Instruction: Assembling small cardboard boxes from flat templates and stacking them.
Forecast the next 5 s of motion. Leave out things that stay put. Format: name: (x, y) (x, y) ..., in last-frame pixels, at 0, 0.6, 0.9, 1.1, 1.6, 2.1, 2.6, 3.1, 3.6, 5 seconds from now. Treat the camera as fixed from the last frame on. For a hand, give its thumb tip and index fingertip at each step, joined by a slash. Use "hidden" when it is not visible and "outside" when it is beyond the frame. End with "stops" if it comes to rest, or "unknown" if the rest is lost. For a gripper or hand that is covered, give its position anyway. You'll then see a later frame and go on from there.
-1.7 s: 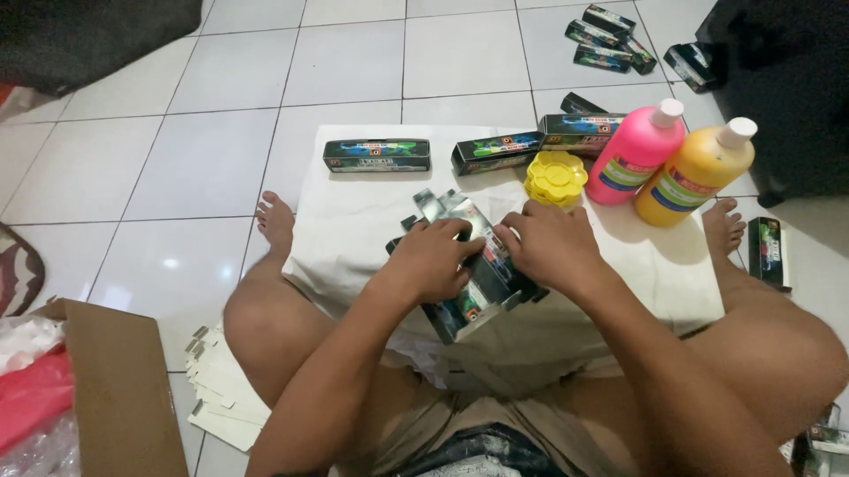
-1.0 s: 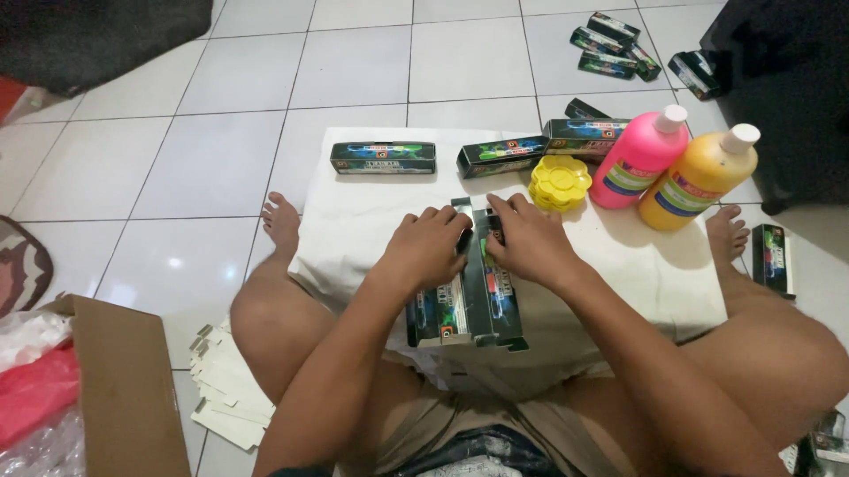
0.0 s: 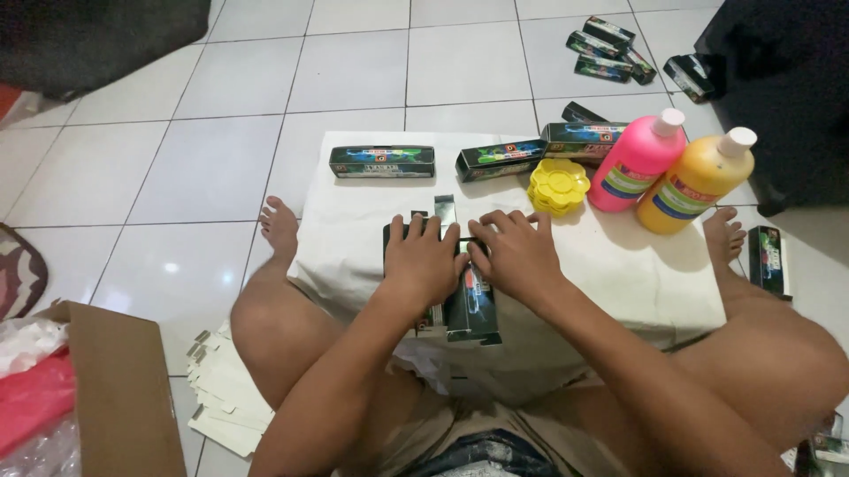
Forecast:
left hand: (464, 253)/(454, 225) (456, 240)/(458, 221) (454, 239)/(458, 223) (453, 243)/(456, 225) (447, 237)/(456, 224) (449, 236)/(462, 187) (441, 218)/(457, 202) (442, 225)/(449, 226) (447, 208)/(453, 206) (448, 231)/(452, 228)

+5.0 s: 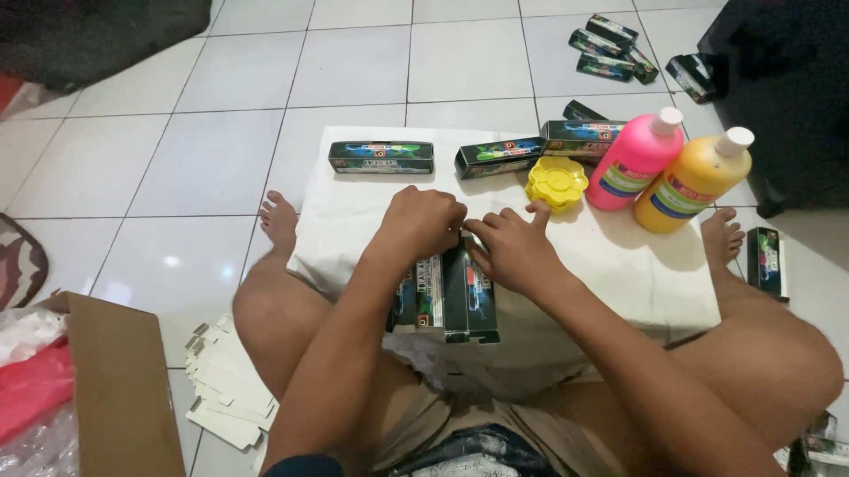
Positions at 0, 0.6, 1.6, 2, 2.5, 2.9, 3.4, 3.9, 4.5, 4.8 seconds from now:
left hand: (446, 230)/(451, 227) (443, 241)/(446, 235) (440, 239)/(443, 225) (439, 236)/(445, 224) (439, 234)/(448, 223) (441, 240)/(449, 226) (435, 246)/(437, 212) (429, 242)/(436, 214) (424, 239)/(437, 230) (426, 257)/(439, 244)

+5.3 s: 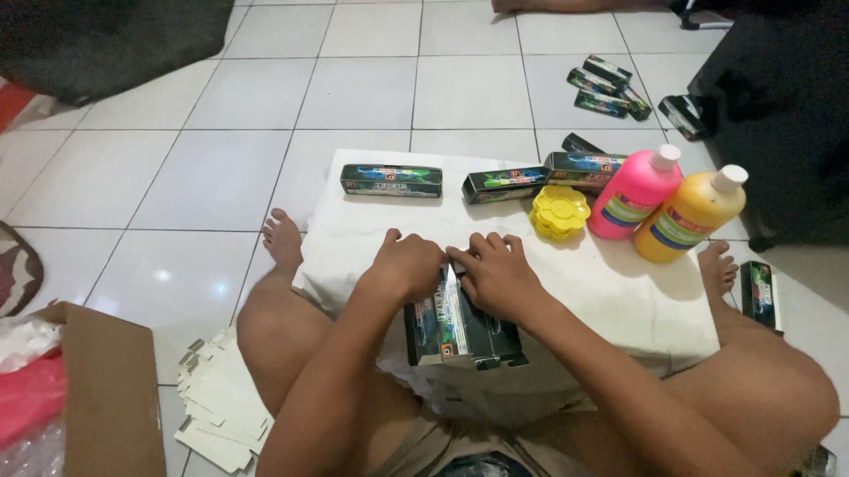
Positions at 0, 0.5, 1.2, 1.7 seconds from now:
left hand: (426, 277)/(430, 274) (433, 264)/(438, 252) (434, 278)/(433, 270) (430, 266)/(437, 254)

